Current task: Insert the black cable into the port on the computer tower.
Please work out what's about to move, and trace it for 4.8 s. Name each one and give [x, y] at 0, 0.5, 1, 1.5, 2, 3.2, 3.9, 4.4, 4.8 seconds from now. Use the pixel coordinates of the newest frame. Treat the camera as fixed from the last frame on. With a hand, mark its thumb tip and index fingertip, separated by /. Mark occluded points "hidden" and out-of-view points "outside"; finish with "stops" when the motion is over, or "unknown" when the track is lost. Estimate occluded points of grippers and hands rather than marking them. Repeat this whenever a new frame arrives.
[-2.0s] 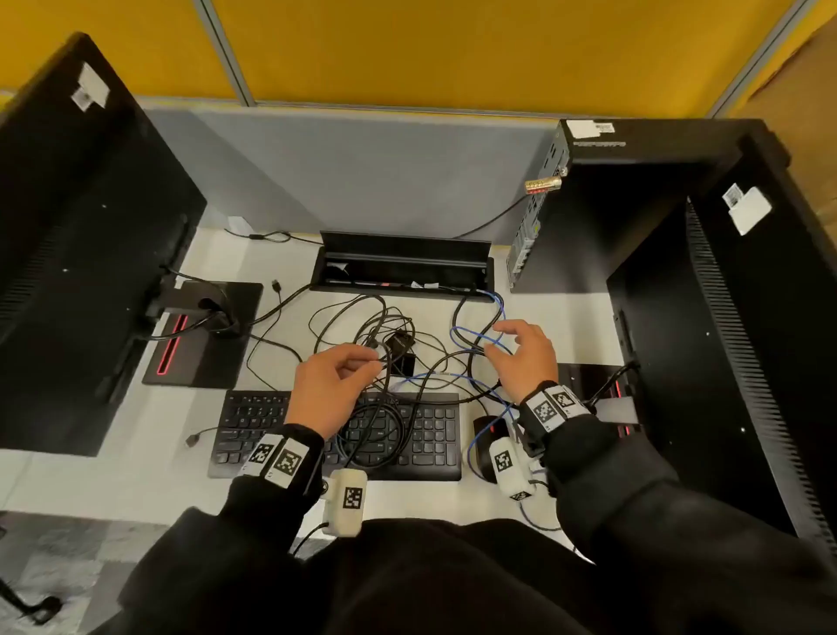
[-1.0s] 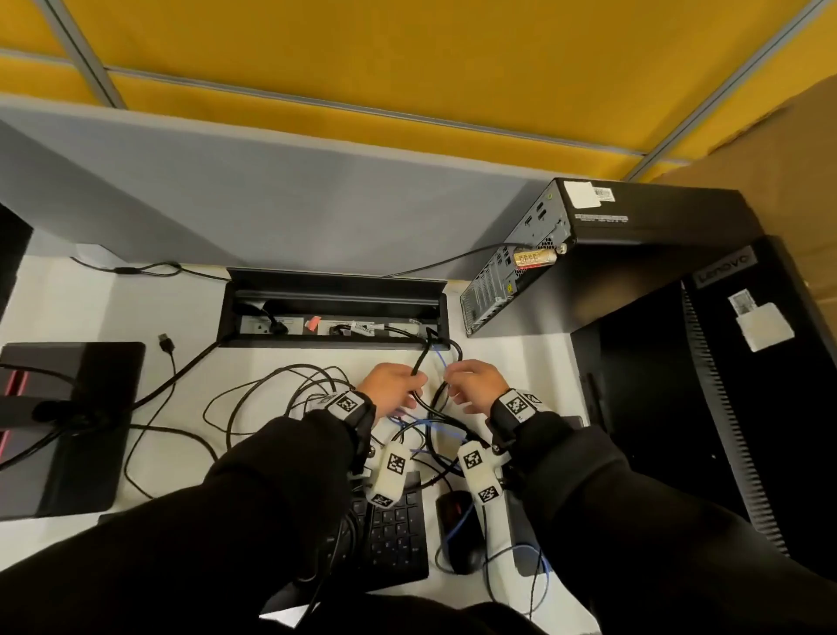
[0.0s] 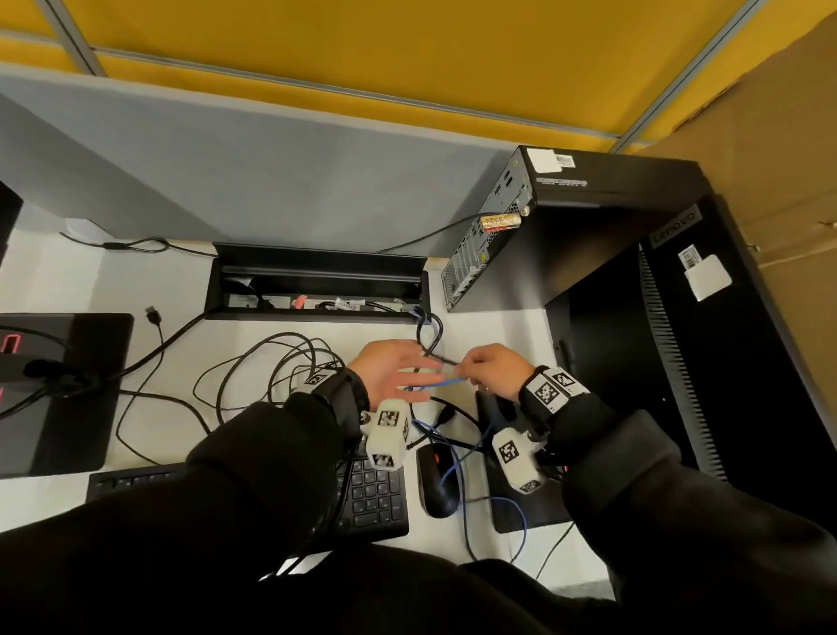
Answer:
black power cable: [439, 357] [463, 295] [460, 335] [455, 329] [472, 293] [442, 310] [442, 304] [448, 310] [443, 315]
blue ethernet cable: [438, 385] [445, 413] stops
left hand: [423, 351]/[425, 353] [384, 407]/[399, 410] [417, 352]/[421, 325] [391, 342]/[409, 330] [423, 321]/[426, 322] [410, 306]/[414, 311] [414, 310]/[417, 292] [406, 315]/[410, 314] [415, 312]/[416, 309]
right hand: [455, 369]/[463, 379] [492, 328]/[482, 331] [497, 355]/[483, 336] [507, 356]/[487, 339] [513, 289]/[510, 274] [463, 329]/[458, 307] [454, 311]/[455, 291] [460, 313]/[468, 303] [448, 320]/[452, 303]

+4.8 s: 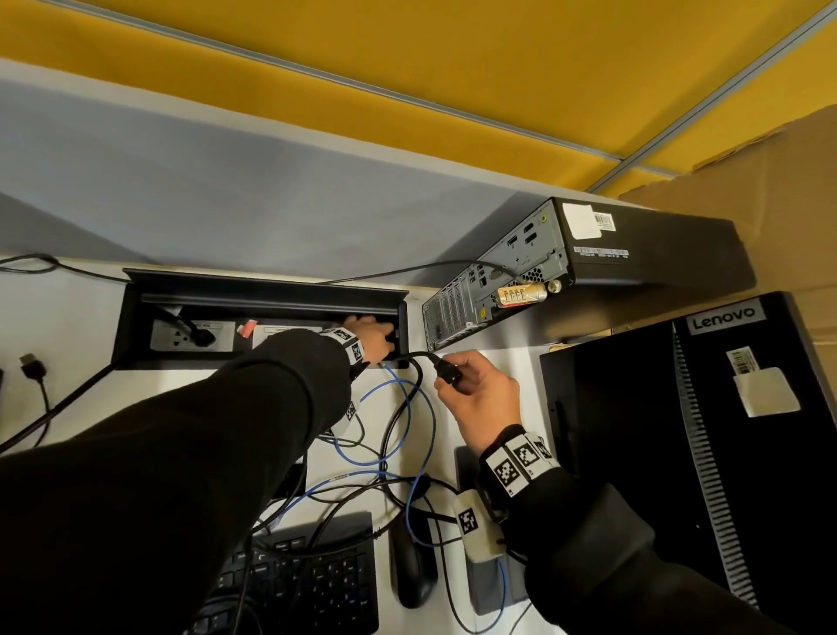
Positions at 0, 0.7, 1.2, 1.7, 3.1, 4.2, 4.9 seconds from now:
black power cable: [421, 354] [432, 348] [421, 350] [424, 336] [431, 332] [432, 333] [423, 326]
left hand: [389, 348]/[389, 341] [433, 354]/[438, 346] [421, 349]/[422, 351] [423, 333]/[416, 345] [438, 330]/[419, 346] [443, 330]/[435, 337] [417, 320]/[420, 328]
right hand: [435, 381]/[441, 364] [429, 367]/[433, 340] [421, 369]/[433, 340] [517, 293]/[560, 248] [571, 280]/[602, 222] [576, 271]/[591, 225] [563, 256]/[587, 212]

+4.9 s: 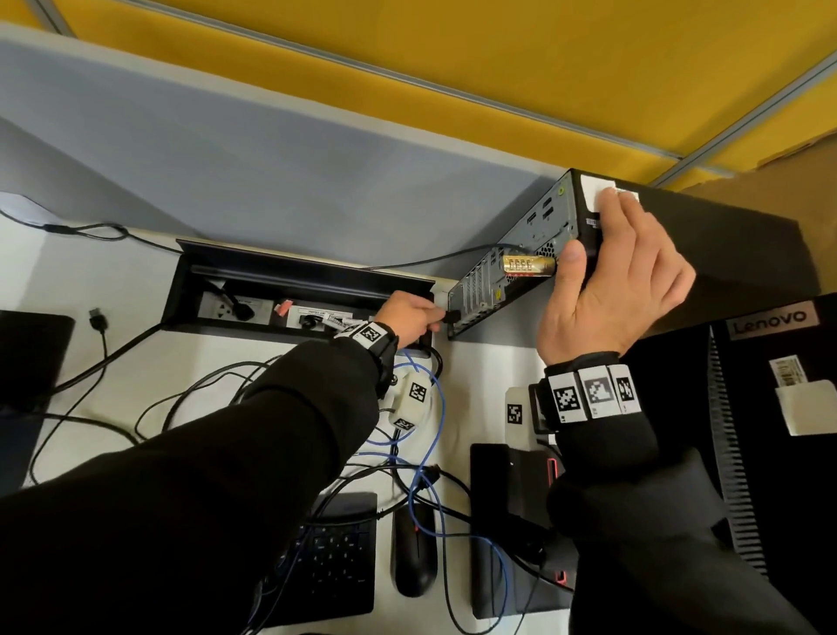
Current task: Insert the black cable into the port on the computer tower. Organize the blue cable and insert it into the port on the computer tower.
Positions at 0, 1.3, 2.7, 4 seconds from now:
blue ethernet cable: [425, 458] [405, 424] [410, 384] [414, 474]
left hand: [440, 310]/[443, 319] [387, 344]/[405, 341] [375, 357]/[368, 368] [401, 478]/[405, 436]
right hand: [581, 241]/[614, 198] [437, 358]/[433, 364] [399, 381]/[407, 396] [430, 351]/[431, 357]

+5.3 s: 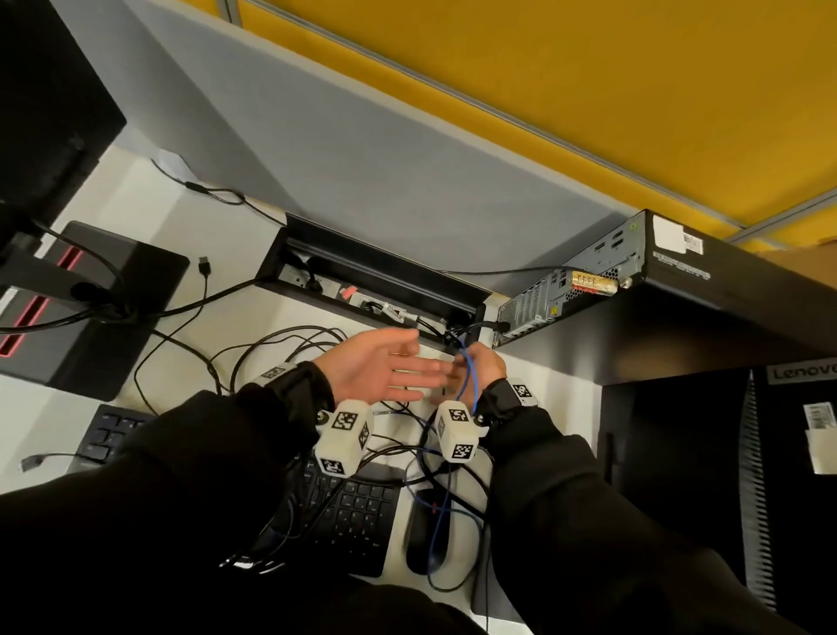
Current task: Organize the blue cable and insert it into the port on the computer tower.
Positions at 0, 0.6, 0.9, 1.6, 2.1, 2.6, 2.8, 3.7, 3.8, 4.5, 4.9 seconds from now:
blue ethernet cable: [473, 380] [482, 391] [476, 400] [443, 384] [467, 379] [452, 377] [457, 374] [454, 372] [447, 367] [441, 338] [446, 348]
left hand: [424, 339]/[429, 360] [446, 358]/[461, 379] [474, 390]/[475, 395] [444, 410]/[414, 429] [412, 363]/[419, 371] [417, 342]/[422, 348] [439, 368]/[448, 368] [435, 377]/[431, 367] [436, 388]/[441, 403] [427, 286]/[427, 291] [433, 343]/[459, 309]
right hand: [460, 361]/[459, 360] [456, 365]/[450, 357] [460, 351]/[446, 354] [470, 347]/[466, 359] [459, 351]/[438, 355] [446, 351]/[427, 362] [441, 341]/[431, 359] [455, 351]/[454, 353] [458, 351]/[455, 346] [465, 327]/[464, 332] [466, 326]/[462, 343]

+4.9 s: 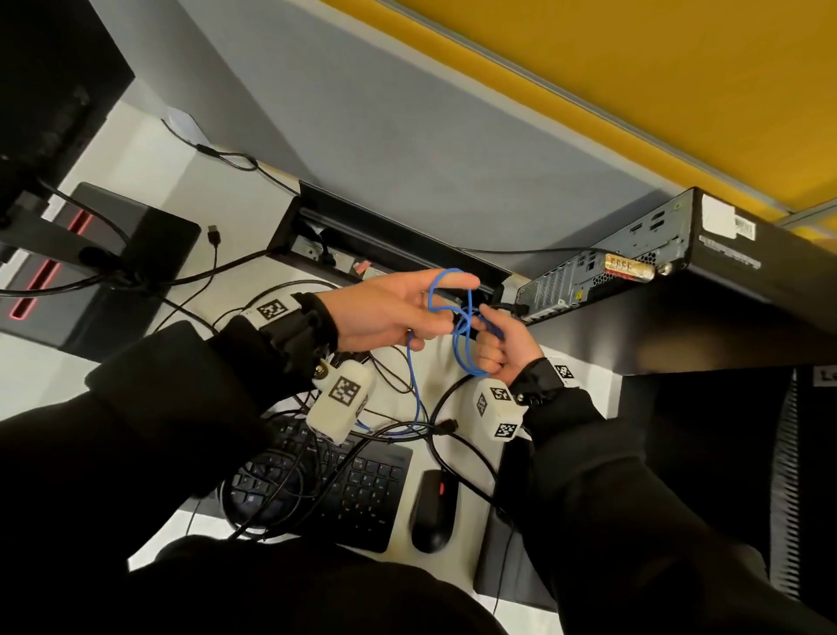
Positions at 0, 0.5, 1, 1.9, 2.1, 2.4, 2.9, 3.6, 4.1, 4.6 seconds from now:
blue ethernet cable: [460, 330] [455, 331] [456, 339] [454, 344] [455, 353] [452, 348] [465, 328] [449, 327] [439, 336] [441, 346]
left hand: [448, 326]/[476, 290] [424, 241]/[427, 268] [443, 218]/[467, 234] [435, 260]/[462, 250] [441, 287]/[425, 213] [444, 324]/[394, 328] [454, 330]/[461, 329] [455, 343]/[442, 353] [401, 198]/[423, 206] [436, 327]/[411, 333]
right hand: [482, 307]/[477, 326] [473, 320]/[467, 339] [465, 317]/[461, 335] [447, 337]/[444, 348] [441, 346]/[447, 350] [468, 316]/[465, 329] [475, 319]/[460, 325] [472, 322]/[460, 330] [469, 332]/[461, 338] [469, 331]/[460, 337]

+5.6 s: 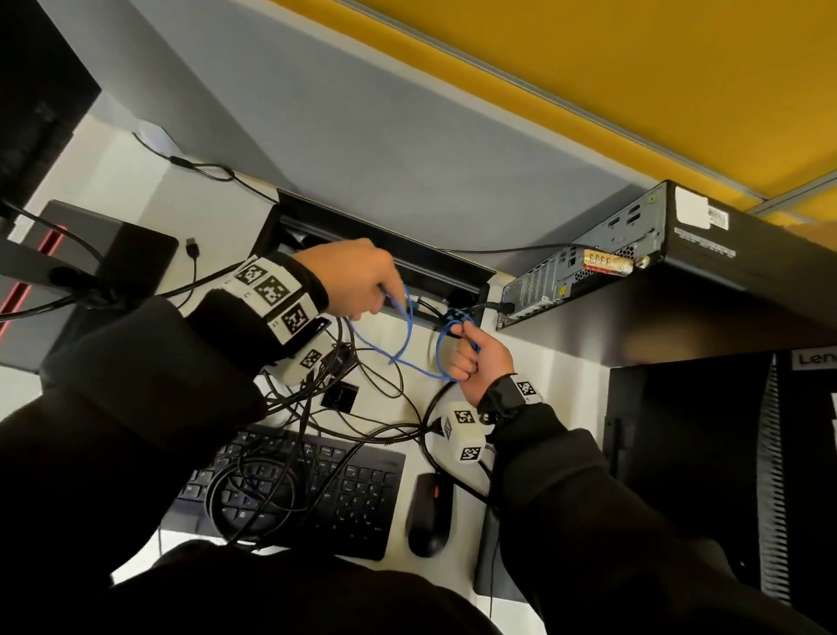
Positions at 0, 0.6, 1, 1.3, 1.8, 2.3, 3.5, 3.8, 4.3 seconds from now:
blue ethernet cable: [438, 354] [436, 358] [429, 355] [434, 361] [433, 353] [432, 349] [434, 345] [450, 375] [441, 354]
left hand: [378, 288]/[406, 310] [423, 332]/[443, 333] [415, 309]/[404, 319] [416, 323]/[395, 315] [408, 299]/[405, 304] [420, 326]/[418, 323] [410, 290]/[419, 297] [447, 367]/[473, 346] [432, 332]/[462, 320]
right hand: [466, 327]/[454, 333] [431, 334]/[434, 337] [449, 328]/[445, 349] [455, 340]/[456, 355] [455, 335]/[456, 353] [446, 330]/[430, 340] [456, 308]/[415, 339] [438, 326]/[426, 335] [443, 348]/[437, 349]

